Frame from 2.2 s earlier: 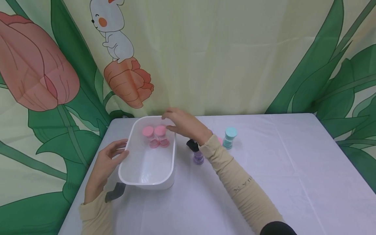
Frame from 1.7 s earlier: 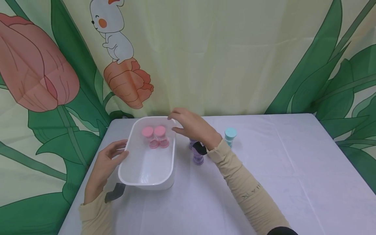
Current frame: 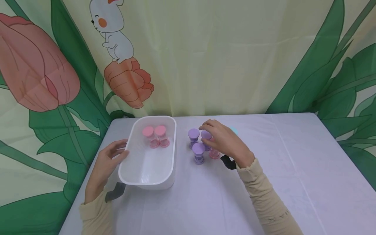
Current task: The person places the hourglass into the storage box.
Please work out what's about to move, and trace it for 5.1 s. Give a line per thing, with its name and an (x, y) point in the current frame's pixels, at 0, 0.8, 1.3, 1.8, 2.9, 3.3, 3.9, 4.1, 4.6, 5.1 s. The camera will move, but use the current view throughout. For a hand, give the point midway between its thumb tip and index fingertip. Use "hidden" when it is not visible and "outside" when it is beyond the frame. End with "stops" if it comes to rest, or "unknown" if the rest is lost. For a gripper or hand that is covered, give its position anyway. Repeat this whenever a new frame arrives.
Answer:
pink hourglass: (215, 149) (215, 149) (215, 149) (216, 149) (216, 148) (217, 145) (216, 141) (215, 139) (211, 138) (202, 135)
right hand: (204, 136) (211, 141) (214, 146) (215, 146) (215, 144) (217, 141) (215, 137) (214, 136) (211, 134) (203, 132)

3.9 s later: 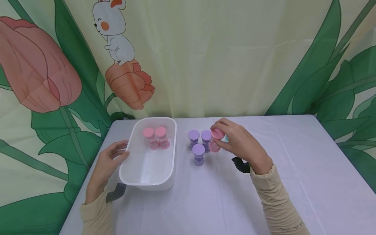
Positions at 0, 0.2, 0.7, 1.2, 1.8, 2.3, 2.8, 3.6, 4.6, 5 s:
pink hourglass: (216, 140) (215, 138) (212, 136) (204, 134) (194, 133) (185, 132) (181, 131) (170, 130) (159, 132) (155, 134)
right hand: (215, 138) (214, 137) (211, 135) (203, 132) (193, 130) (184, 128) (179, 126) (167, 126) (154, 130) (150, 131)

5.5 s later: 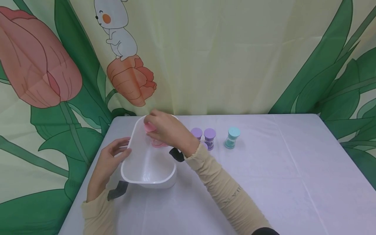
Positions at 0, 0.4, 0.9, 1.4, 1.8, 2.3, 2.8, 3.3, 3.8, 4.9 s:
pink hourglass: (153, 134) (151, 136) (150, 139) (149, 142) (149, 143) (149, 145) stops
right hand: (148, 130) (146, 131) (143, 133) (144, 136) (143, 138) (142, 140) (144, 142) (144, 141) (143, 140) (157, 140)

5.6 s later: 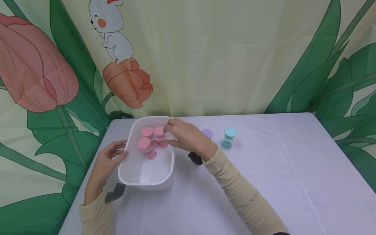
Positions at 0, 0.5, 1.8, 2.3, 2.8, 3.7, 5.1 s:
purple hourglass: (198, 153) (198, 153) (198, 153) (198, 153) (198, 153) (196, 149) (190, 135)
right hand: (168, 138) (176, 140) (193, 147) (194, 151) (194, 152) (194, 147) (188, 134)

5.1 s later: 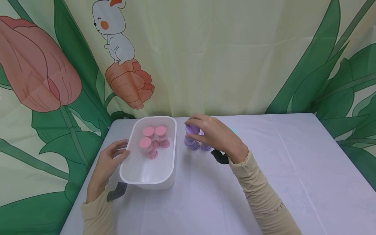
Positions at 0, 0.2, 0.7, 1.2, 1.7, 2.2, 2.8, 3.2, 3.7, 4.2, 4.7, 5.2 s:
purple hourglass: (191, 134) (189, 132) (184, 129) (177, 129) (172, 130) (168, 131) (166, 133) (166, 136) (166, 140) (164, 143) stops
right hand: (189, 134) (187, 131) (180, 126) (174, 126) (168, 127) (163, 128) (161, 131) (160, 133) (160, 138) (157, 142) (155, 146) (156, 148)

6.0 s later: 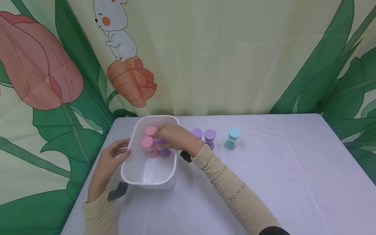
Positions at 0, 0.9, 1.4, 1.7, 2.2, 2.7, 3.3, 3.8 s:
right hand: (158, 145) (169, 137) (181, 134) (188, 133) (199, 133) (205, 136) (208, 138) (208, 137)

